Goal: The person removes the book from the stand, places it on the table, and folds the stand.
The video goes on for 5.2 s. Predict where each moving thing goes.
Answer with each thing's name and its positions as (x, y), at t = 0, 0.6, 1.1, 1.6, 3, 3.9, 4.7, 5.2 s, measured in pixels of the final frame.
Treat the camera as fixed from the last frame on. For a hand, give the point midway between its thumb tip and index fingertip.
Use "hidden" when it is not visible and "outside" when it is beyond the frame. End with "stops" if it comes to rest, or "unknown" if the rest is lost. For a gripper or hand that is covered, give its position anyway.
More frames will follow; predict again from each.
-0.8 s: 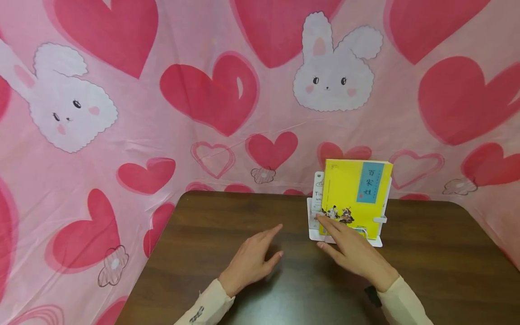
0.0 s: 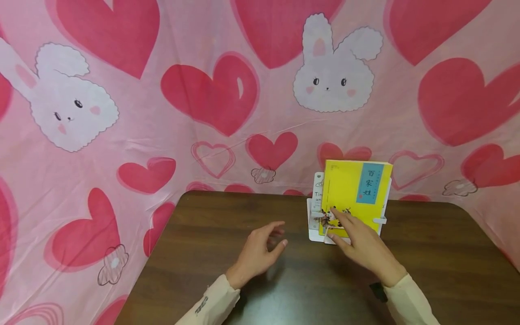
left hand: (287, 235) (291, 226) (301, 220) (312, 210) (323, 199) (325, 200) (324, 206) (323, 206)
right hand: (332, 225) (344, 216) (353, 211) (361, 209) (379, 205) (383, 202) (382, 211) (382, 212)

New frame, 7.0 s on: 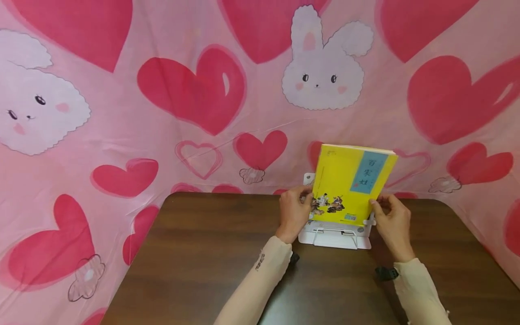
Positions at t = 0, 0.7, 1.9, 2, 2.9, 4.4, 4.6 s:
yellow book: (351, 184) (353, 181) (329, 191) (327, 192) (305, 203) (270, 220) (266, 222)
left hand: (315, 190) (315, 187) (296, 195) (295, 195) (272, 208) (238, 228) (233, 230)
right hand: (378, 201) (382, 197) (360, 204) (358, 204) (334, 214) (298, 231) (293, 233)

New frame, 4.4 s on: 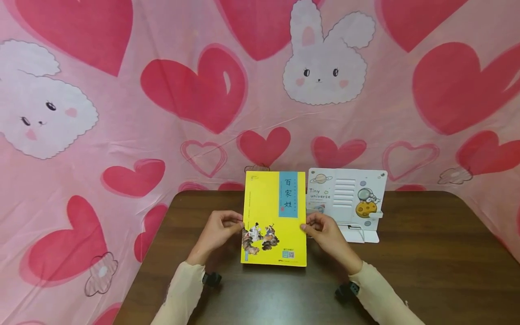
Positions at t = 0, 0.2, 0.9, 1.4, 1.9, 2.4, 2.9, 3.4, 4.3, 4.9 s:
yellow book: (275, 217) (271, 219) (266, 225) (266, 228) (263, 230) (260, 234) stops
left hand: (243, 225) (239, 227) (236, 233) (237, 234) (234, 238) (231, 240) (231, 242) (230, 239) (239, 219) (261, 212)
right hand: (302, 227) (298, 229) (293, 235) (294, 237) (290, 240) (287, 246) (287, 246) (286, 247) (299, 235) (315, 220)

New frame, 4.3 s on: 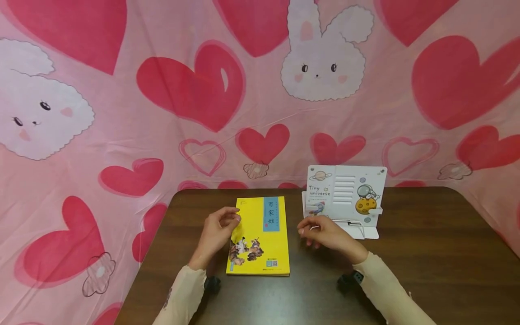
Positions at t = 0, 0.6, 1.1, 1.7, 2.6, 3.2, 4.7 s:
left hand: (238, 217) (260, 211) (278, 201) (291, 196) (305, 189) (308, 188) (316, 209)
right hand: (299, 233) (315, 218) (330, 208) (353, 196) (384, 186) (392, 186) (383, 190)

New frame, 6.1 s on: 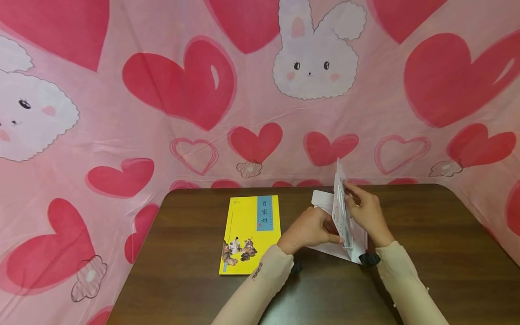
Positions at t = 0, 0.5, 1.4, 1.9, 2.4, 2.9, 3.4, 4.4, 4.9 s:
white folding book stand: (341, 217) (335, 214) (328, 215) (327, 214) (327, 214) (327, 214) (334, 214) stops
left hand: (344, 240) (349, 238) (321, 226) (320, 226) (321, 227) (320, 228) (321, 228) (321, 233) (323, 228)
right hand: (348, 190) (337, 193) (332, 201) (338, 218) (339, 235) (338, 233) (357, 230) (363, 227) (354, 231)

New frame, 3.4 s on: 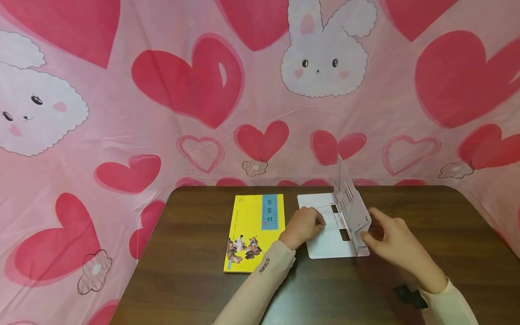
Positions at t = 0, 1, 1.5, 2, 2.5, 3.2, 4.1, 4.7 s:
white folding book stand: (340, 214) (344, 214) (340, 215) (334, 217) (331, 218) (329, 216) (327, 214) (328, 218)
left hand: (326, 228) (326, 233) (328, 228) (325, 198) (320, 189) (316, 190) (303, 199) (299, 210)
right hand: (363, 231) (370, 228) (360, 232) (350, 231) (343, 234) (335, 239) (332, 243) (338, 241)

